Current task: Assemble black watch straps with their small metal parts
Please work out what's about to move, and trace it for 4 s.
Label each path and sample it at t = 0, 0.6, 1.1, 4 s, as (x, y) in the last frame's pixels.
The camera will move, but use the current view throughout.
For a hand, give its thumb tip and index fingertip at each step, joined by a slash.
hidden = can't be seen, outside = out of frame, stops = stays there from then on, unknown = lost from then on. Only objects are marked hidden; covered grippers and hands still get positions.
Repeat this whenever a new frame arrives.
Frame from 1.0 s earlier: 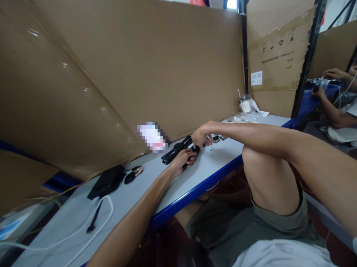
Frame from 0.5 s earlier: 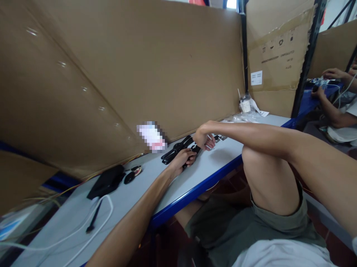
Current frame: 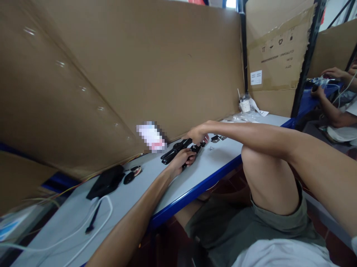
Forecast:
black strap with slotted middle: (191, 155) (191, 155) (190, 155) (190, 142)
left hand: (198, 154)/(191, 153) (198, 154)/(191, 153) (198, 154)/(192, 153) (192, 143)/(195, 143)
right hand: (191, 137)/(195, 142) (196, 145)/(197, 145) (196, 148)/(201, 149) (191, 142)/(191, 138)

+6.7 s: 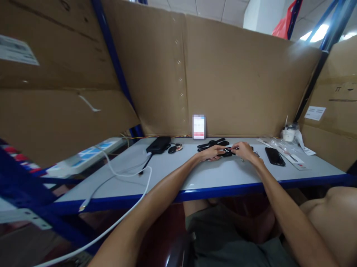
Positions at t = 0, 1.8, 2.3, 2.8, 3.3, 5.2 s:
black strap with slotted middle: (226, 154) (228, 152) (228, 153) (228, 153) (226, 156) (213, 154)
left hand: (227, 153)/(230, 152) (227, 154)/(232, 152) (228, 155)/(233, 153) (228, 154)/(232, 153) (228, 156)/(229, 157) (217, 151)/(216, 150)
right hand: (233, 150)/(230, 150) (271, 153)/(274, 156) unknown

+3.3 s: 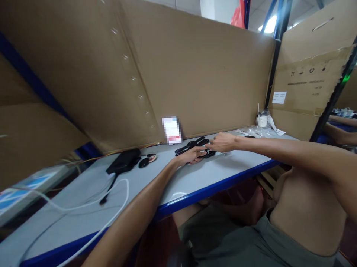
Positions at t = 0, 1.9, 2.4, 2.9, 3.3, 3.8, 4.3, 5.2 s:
black strap with slotted middle: (208, 154) (193, 154) (192, 155) (191, 156) (195, 151) (198, 154) (196, 152) (192, 146)
left hand: (209, 153)/(211, 153) (196, 150)/(194, 150) (187, 164)/(189, 156) (196, 150)/(195, 152) (199, 150)/(199, 148) (202, 155)/(205, 153) (203, 153)/(201, 153) (185, 138)/(188, 142)

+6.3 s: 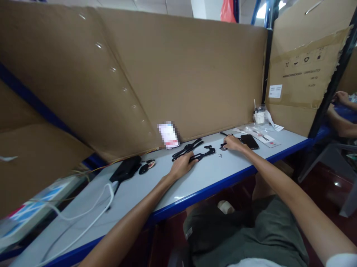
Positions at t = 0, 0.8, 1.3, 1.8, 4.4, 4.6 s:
black strap with slotted middle: (199, 156) (192, 148) (194, 147) (192, 146) hidden (194, 144)
left hand: (196, 159)/(194, 159) (193, 150)/(192, 153) (194, 145)/(193, 150) (192, 144)/(192, 150) unknown

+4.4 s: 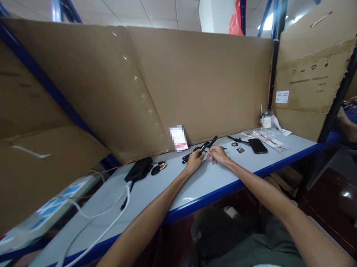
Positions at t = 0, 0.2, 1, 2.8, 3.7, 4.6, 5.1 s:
right hand: (208, 153)/(208, 154) (208, 151)/(208, 153) (221, 146)/(224, 146) (206, 148)/(208, 153) stops

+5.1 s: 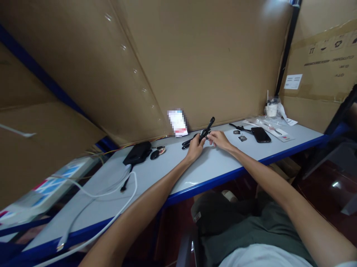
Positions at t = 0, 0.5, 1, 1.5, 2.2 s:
right hand: (207, 136)/(209, 141) (207, 136)/(209, 141) (220, 142)/(225, 141) (223, 139)/(225, 141) (229, 146)/(228, 147)

